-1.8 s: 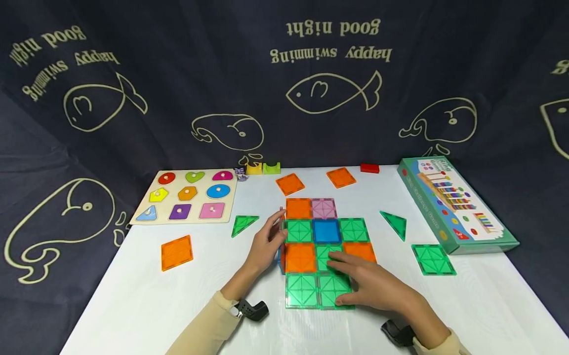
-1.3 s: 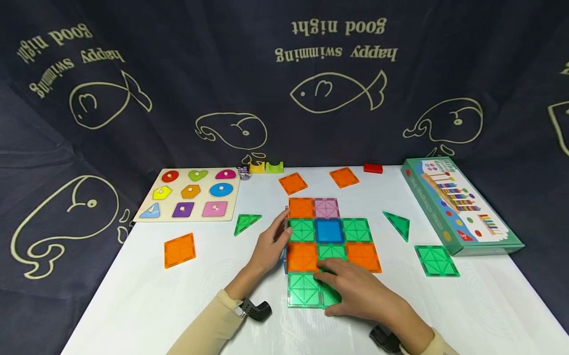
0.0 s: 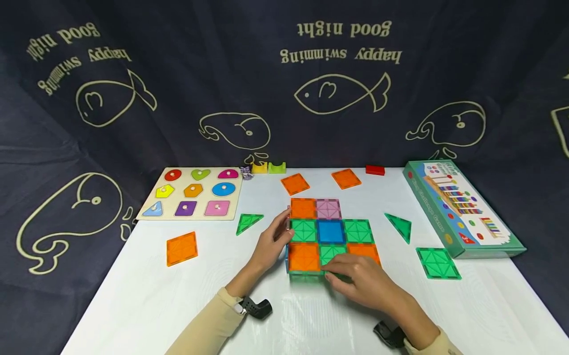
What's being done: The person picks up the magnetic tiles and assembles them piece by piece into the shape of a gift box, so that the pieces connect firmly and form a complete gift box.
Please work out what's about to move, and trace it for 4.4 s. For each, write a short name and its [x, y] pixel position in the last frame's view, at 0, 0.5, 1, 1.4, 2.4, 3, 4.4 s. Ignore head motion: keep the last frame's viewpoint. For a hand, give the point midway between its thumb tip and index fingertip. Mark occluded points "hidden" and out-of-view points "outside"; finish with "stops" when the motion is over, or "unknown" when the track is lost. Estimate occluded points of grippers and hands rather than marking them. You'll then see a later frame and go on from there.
right hand: [325, 277] [324, 267] [325, 266] [328, 264] [370, 218] [374, 218] [368, 217]

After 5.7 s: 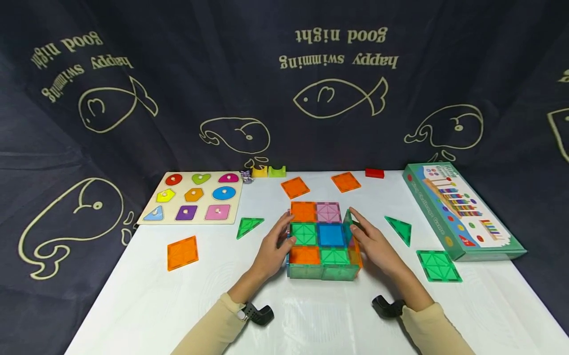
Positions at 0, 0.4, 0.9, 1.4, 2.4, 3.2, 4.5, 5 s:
left hand: [295, 227] [294, 227] [293, 234] [295, 251] [281, 243] [284, 225] [286, 214] [289, 210]
right hand: [353, 217] [351, 217] [353, 214] [347, 204] [351, 208] [353, 214] [353, 220] [362, 225]

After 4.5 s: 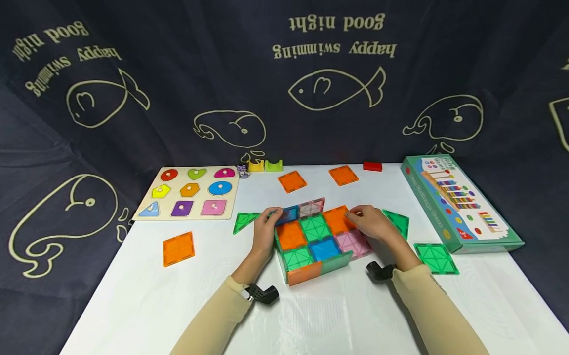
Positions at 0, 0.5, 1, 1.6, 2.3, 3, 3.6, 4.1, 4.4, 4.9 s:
right hand: [350, 215] [360, 219] [360, 218] [357, 208] [349, 206] [338, 209] stops

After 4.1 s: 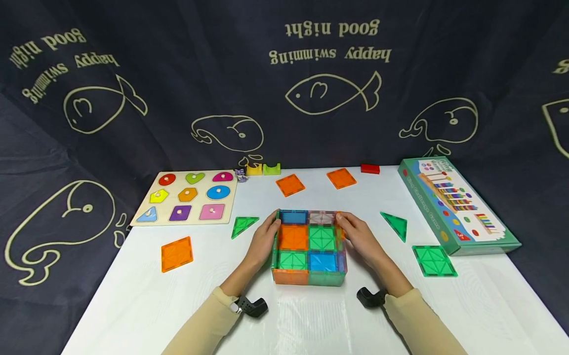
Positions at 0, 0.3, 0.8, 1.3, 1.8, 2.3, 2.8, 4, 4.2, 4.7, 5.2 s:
orange square magnetic tile: [341, 178] [341, 178] [341, 178] [341, 178] [341, 178] [340, 178] [339, 186] [323, 221] stops
right hand: [337, 216] [337, 214] [336, 213] [337, 214] [349, 187] [345, 184] [346, 191] [334, 224] stops

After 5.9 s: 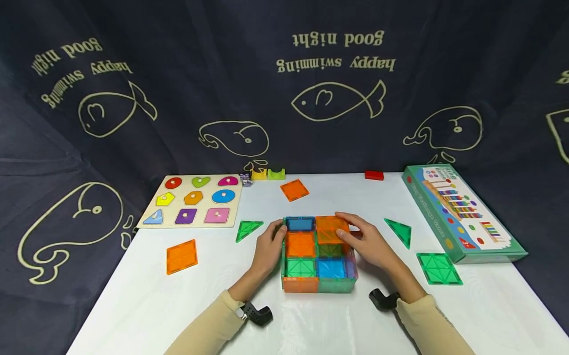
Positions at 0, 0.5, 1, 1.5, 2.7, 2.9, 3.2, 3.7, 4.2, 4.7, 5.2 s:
orange square magnetic tile: [294, 190] [294, 190] [295, 190] [290, 199] [303, 227] stops
left hand: [284, 223] [287, 196] [293, 197] [286, 205] [297, 228] [298, 228] [301, 228] [298, 230] [299, 230] [292, 224] [256, 230]

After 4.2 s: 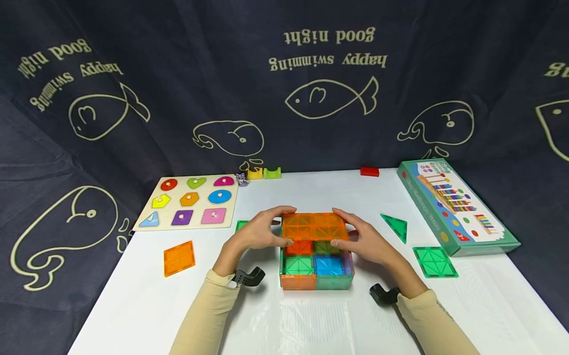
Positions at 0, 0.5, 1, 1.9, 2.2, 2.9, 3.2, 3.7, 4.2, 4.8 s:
orange square magnetic tile: [179, 258] [179, 258] [179, 258] [179, 259] [178, 258] [229, 248] [255, 246] [295, 259] stops
left hand: [296, 228] [289, 223] [252, 229] [186, 256] [183, 258] [235, 251] [262, 249] [303, 262] [307, 261] [290, 217]

